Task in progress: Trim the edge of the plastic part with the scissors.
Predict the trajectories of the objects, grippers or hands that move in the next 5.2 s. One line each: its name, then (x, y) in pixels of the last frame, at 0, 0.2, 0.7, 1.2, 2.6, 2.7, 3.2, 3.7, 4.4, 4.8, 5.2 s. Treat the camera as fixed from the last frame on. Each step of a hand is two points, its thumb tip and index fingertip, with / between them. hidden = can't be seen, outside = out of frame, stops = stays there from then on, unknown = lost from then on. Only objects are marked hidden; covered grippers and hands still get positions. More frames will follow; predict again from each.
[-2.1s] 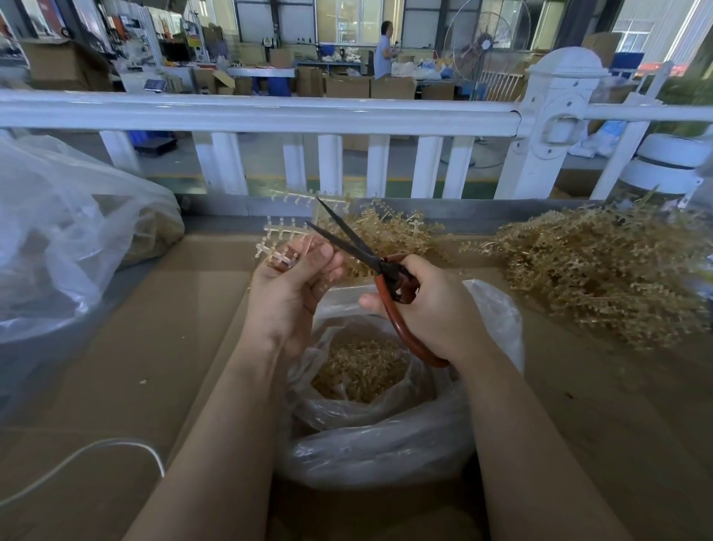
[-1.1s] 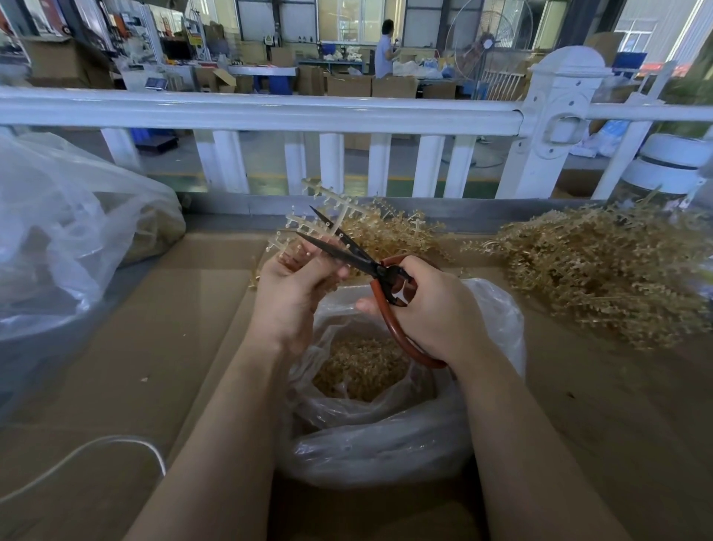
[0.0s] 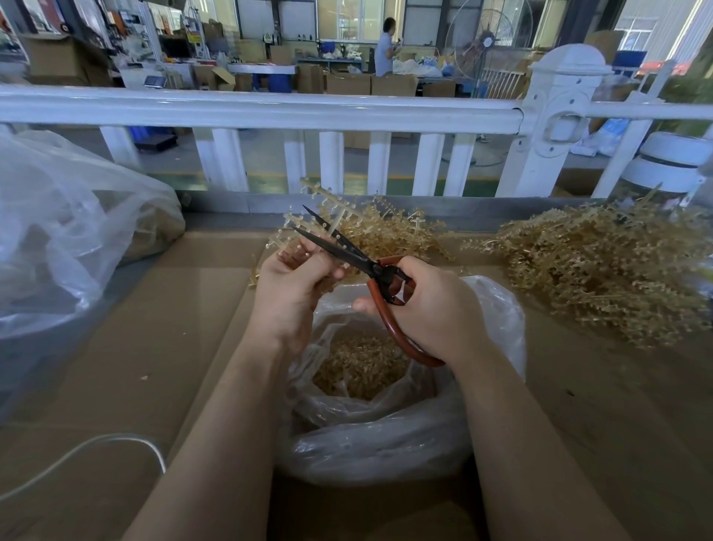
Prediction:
gold plastic sprig: (323, 226) (324, 227) (328, 228) (334, 231) (305, 230) (309, 231) (335, 246) (337, 248) (342, 253) (341, 254) (338, 258)
left hand: (338, 259)/(337, 257) (339, 258)/(339, 256) (343, 266)/(338, 261) (345, 270)/(342, 267) (303, 237)/(306, 240) (315, 241)/(319, 244) (341, 252)/(342, 253) (342, 256)/(341, 256) (345, 259)/(341, 261) (342, 254)/(341, 247) (333, 248)/(337, 248)
right hand: (350, 297)/(376, 277) (353, 297)/(377, 279) (353, 298)/(375, 277) (353, 298)/(374, 281) (356, 297)/(382, 287) (357, 295)/(382, 281) (362, 290)/(396, 281) (360, 287)/(392, 274) (359, 285)/(389, 273) stops

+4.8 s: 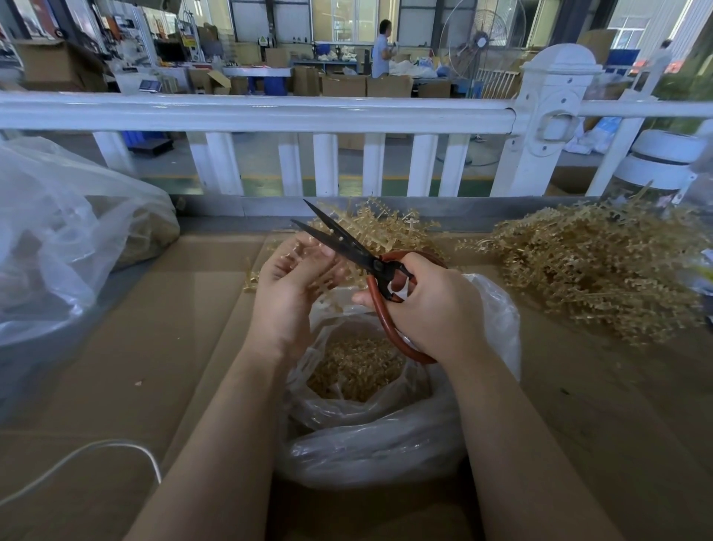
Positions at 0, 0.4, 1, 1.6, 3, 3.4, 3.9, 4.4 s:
red-handled scissors: (379, 268) (376, 268) (379, 266) (378, 267) (402, 249) (412, 242) (409, 245) (386, 255)
gold plastic sprig: (334, 255) (332, 259) (336, 263) (347, 266) (355, 247) (361, 247) (359, 250) (336, 237)
left hand: (335, 255)/(334, 248) (326, 249)/(331, 249) (329, 249)/(337, 244) (332, 251)/(343, 248) (347, 251)/(345, 250) (379, 295)/(383, 288) (372, 287)/(361, 266) (326, 252)/(323, 244)
right hand: (353, 289)/(380, 272) (351, 288)/(379, 272) (353, 289)/(380, 271) (355, 289)/(387, 277) (377, 266)/(382, 276) (388, 256)/(392, 269) (388, 259)/(392, 274) (355, 274)/(376, 281)

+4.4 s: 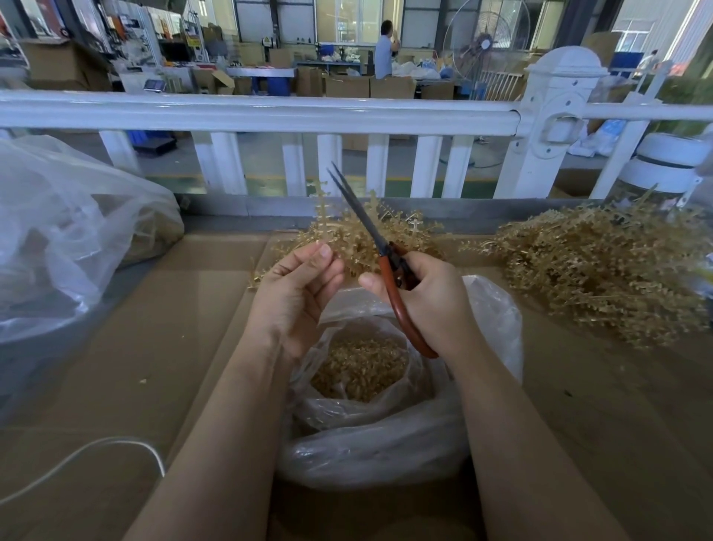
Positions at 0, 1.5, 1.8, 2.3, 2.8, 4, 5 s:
red-handled scissors: (390, 257) (379, 271) (382, 270) (382, 270) (379, 270) (383, 267) (385, 266)
gold plastic sprig: (340, 239) (313, 239) (320, 240) (325, 240) (324, 239) (328, 233) (328, 233)
left hand: (330, 254)/(327, 246) (333, 255)/(320, 249) (335, 256)/(338, 256) (335, 262)/(344, 255) (339, 258)/(341, 258) (326, 247)/(334, 254) (323, 241)/(338, 250)
right hand: (359, 275)/(380, 282) (356, 292)/(378, 274) stops

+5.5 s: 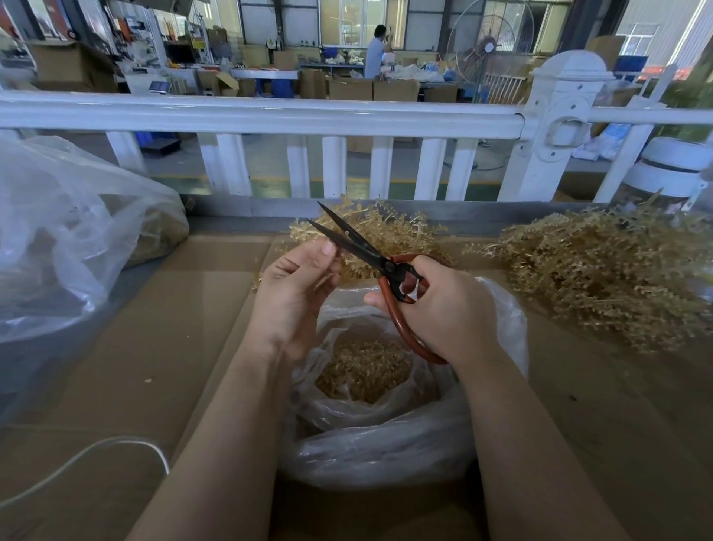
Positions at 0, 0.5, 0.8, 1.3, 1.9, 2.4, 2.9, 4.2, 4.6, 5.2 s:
gold plastic sprig: (333, 234) (332, 232) (330, 232) (331, 234) (340, 241) (340, 240) (341, 239) (354, 253) (352, 250) (347, 248)
left hand: (333, 250)/(340, 250) (334, 250)/(339, 258) (333, 249)/(337, 255) (332, 245)/(329, 249) (335, 256)/(332, 257) (333, 254)/(332, 254) (332, 255)/(333, 251) (340, 263)/(337, 275) (349, 257)/(354, 257) (346, 258)/(348, 256)

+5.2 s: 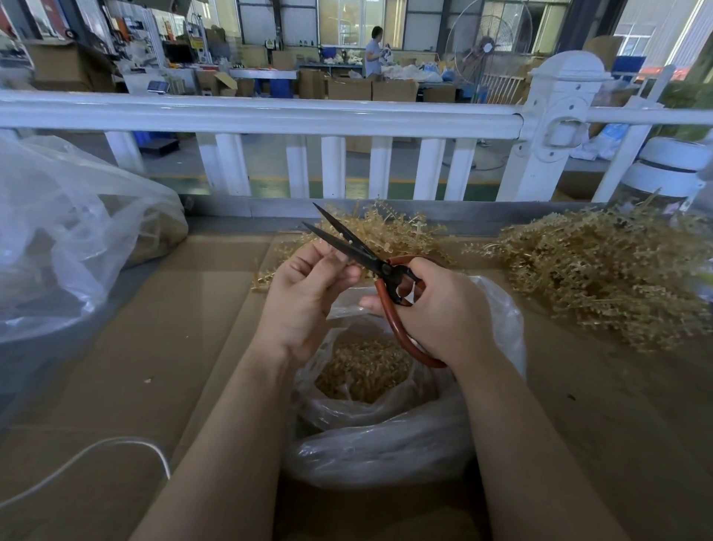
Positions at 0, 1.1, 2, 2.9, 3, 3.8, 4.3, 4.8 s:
red-handled scissors: (384, 271) (390, 270) (387, 275) (387, 275) (386, 274) (414, 246) (399, 252) (391, 269)
gold plastic sprig: (349, 248) (348, 251) (345, 247) (347, 247) (346, 247) (358, 255) (339, 241) (321, 231)
left hand: (347, 257)/(349, 255) (337, 257)/(348, 253) (329, 259)/(337, 259) (335, 259)/(343, 262) (335, 258)/(343, 262) (372, 292)/(363, 274) (347, 260)/(346, 253) (338, 252)/(331, 234)
right hand: (361, 296)/(388, 283) (368, 292)/(399, 279) (363, 296)/(392, 284) (361, 297)/(393, 286) (361, 296)/(394, 286) (393, 262)/(402, 282) (375, 272)/(389, 283) (362, 292)/(386, 282)

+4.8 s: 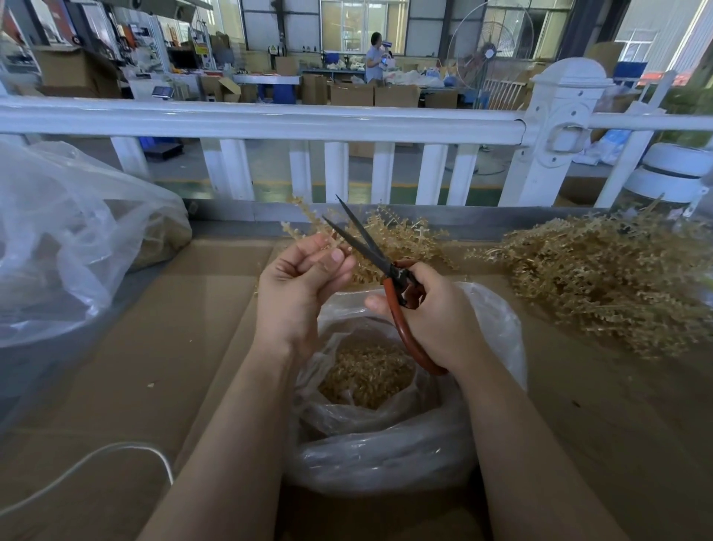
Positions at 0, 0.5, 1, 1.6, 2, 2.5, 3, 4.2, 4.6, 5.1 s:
red-handled scissors: (394, 274) (387, 279) (387, 277) (389, 276) (389, 277) (390, 276) (389, 276) (390, 275) (411, 256) (408, 256)
gold plastic sprig: (324, 236) (317, 234) (320, 235) (328, 238) (327, 236) (328, 236) (327, 236) (332, 234) (359, 249) (370, 255)
left hand: (341, 257)/(335, 239) (342, 254)/(340, 241) (341, 256)/(338, 244) (351, 263)/(351, 250) (350, 263)/(351, 251) (351, 262)/(351, 250) (348, 262)/(347, 248) (351, 264)/(345, 249) (375, 277)/(367, 264) (389, 285)/(381, 276)
right hand: (365, 298)/(389, 288) (361, 305)/(389, 291) (363, 302)/(393, 291) (366, 298)/(396, 289) (363, 302)/(389, 286) (365, 300)/(389, 287) (364, 301)/(393, 291) (366, 298)/(396, 300) (391, 272)/(396, 284) (381, 277)/(387, 280)

